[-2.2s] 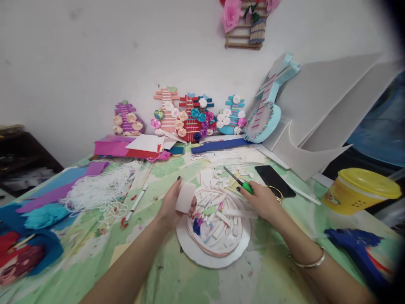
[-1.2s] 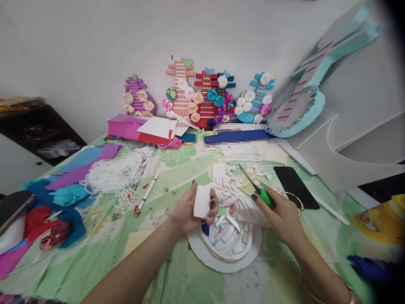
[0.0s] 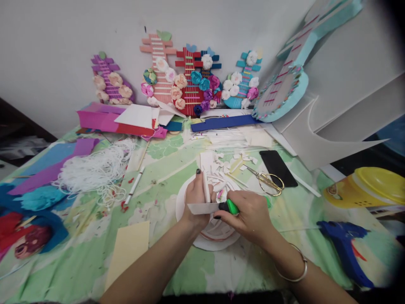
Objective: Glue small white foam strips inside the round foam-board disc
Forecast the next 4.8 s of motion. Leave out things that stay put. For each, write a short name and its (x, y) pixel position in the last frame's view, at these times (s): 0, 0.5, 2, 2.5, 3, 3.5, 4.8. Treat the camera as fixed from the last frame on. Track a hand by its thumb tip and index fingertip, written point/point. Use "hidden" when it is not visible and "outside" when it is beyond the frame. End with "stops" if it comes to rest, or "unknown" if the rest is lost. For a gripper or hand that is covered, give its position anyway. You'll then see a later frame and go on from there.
white rectangular foam piece: (206, 187) (208, 188) (208, 189) (211, 192) (211, 195) hidden (219, 205)
green utility knife: (229, 206) (229, 206) (229, 202) (230, 200) (232, 197) (232, 199) (234, 195)
left hand: (202, 168)/(204, 185) (203, 168)/(203, 186) (201, 171)/(204, 192) (205, 172)/(206, 192) (206, 173)/(209, 192) unknown
right hand: (216, 209)/(232, 210) (216, 209)/(231, 209) (217, 205)/(231, 205) (218, 202)/(232, 204) (222, 199)/(232, 201) (221, 200)/(230, 201) (225, 194)/(233, 199)

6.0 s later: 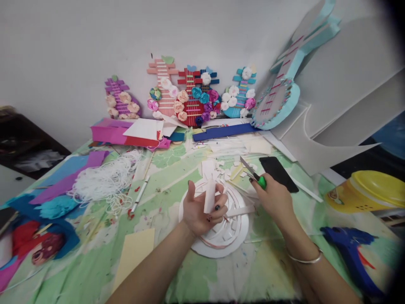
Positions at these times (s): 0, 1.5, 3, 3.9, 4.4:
white rectangular foam piece: (209, 197) (163, 195) hidden (163, 192) (163, 192)
green utility knife: (259, 180) (283, 196) (286, 198) stops
blue hot glue gun: (348, 242) (348, 242) hidden (387, 251) (355, 218)
left hand: (192, 180)/(221, 191) (172, 183)/(167, 177) (242, 181)/(243, 179) (215, 203)/(218, 202) (209, 200)/(212, 198)
right hand: (253, 182)/(259, 184) (285, 204)/(287, 198) (318, 219)/(321, 219) (372, 264)/(392, 269) (335, 237)/(354, 226)

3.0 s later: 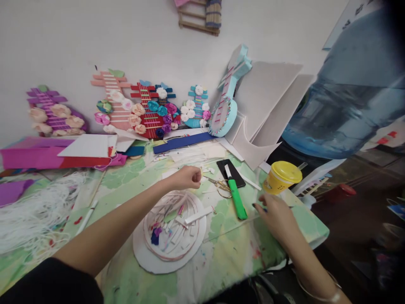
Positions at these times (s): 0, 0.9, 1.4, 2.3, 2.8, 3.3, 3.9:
blue hot glue gun: hidden (295, 215) (270, 196) (224, 168) (225, 168) (217, 181) (211, 187)
left hand: (197, 185)/(198, 183) (173, 212)/(177, 210) (167, 210)/(171, 207) (160, 186)/(161, 188) (175, 184)/(174, 183) (177, 191)/(174, 184) (182, 194)/(177, 186)
right hand: (256, 204)/(258, 203) (287, 227)/(299, 227) (261, 214)/(271, 202) (222, 174)/(219, 173) (223, 175)/(220, 177) (217, 185)/(214, 193) (211, 193)/(212, 202)

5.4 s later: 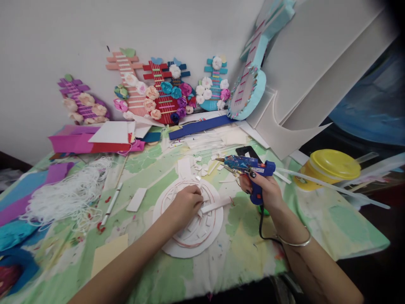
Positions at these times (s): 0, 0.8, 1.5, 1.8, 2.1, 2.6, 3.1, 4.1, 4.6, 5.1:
blue hot glue gun: (249, 166) (262, 161) (234, 179) (232, 181) (231, 181) (241, 173) (242, 173) (253, 164) (258, 160) (256, 162)
tiny white foam piece: hidden hidden (197, 180) (197, 179) (197, 180) (190, 190) (179, 224) hidden hidden hidden
left hand: (201, 201)/(203, 208) (221, 182)/(224, 186) (197, 183)/(198, 180) (198, 185)/(198, 182) (197, 185)/(197, 182) (189, 196)/(191, 193) (177, 227)/(182, 226) (183, 194)/(190, 192) (200, 170)/(205, 172) (214, 170)/(213, 172)
right hand: (251, 173)/(248, 180) (260, 164)/(253, 172) (233, 188)/(234, 196) (231, 189)/(236, 197) (231, 189)/(230, 193) (238, 182)/(241, 192) (240, 181)/(241, 190) (249, 171)/(247, 179) (254, 167)/(250, 175) (253, 168)/(247, 175)

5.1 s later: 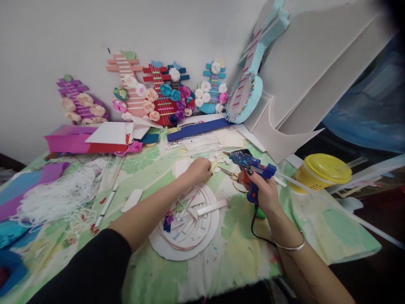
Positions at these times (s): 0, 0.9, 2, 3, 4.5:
blue hot glue gun: (251, 165) (238, 176) (243, 170) stops
small yellowish foam strip: (213, 167) (208, 170) (171, 199) (184, 215) hidden
left hand: (211, 172)/(210, 174) (208, 175)/(206, 170) (169, 202)/(172, 199) (176, 222)/(183, 215) (176, 225)/(186, 214)
right hand: (248, 170)/(243, 178) (235, 184)/(235, 193) (240, 178)/(242, 189) (238, 179)/(238, 189) (239, 178)/(238, 187)

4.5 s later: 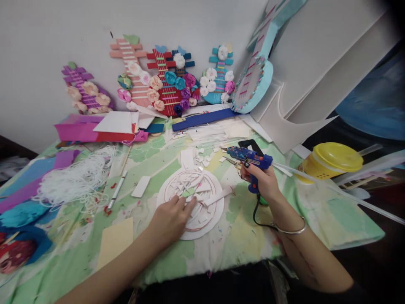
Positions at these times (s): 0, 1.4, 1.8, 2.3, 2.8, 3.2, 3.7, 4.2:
blue hot glue gun: (249, 158) (250, 157) (246, 158) (246, 159) (246, 159) (245, 160) (236, 175) (238, 181)
short white foam strip: hidden hidden hidden hidden hidden (176, 190) (187, 186) (195, 187)
left hand: (184, 208)/(193, 199) (174, 186)/(172, 187) (172, 190)/(173, 192) (176, 185)/(177, 187) (177, 188)/(178, 191) (177, 186)/(178, 188) (192, 178)/(190, 183) (200, 179)/(197, 186)
right hand: (246, 165)/(245, 174) (246, 164)/(242, 170) (243, 165)/(239, 172) (243, 166)/(240, 174) (242, 166)/(239, 175) (242, 167)/(238, 175) (234, 184)/(231, 189) (235, 192)/(231, 193)

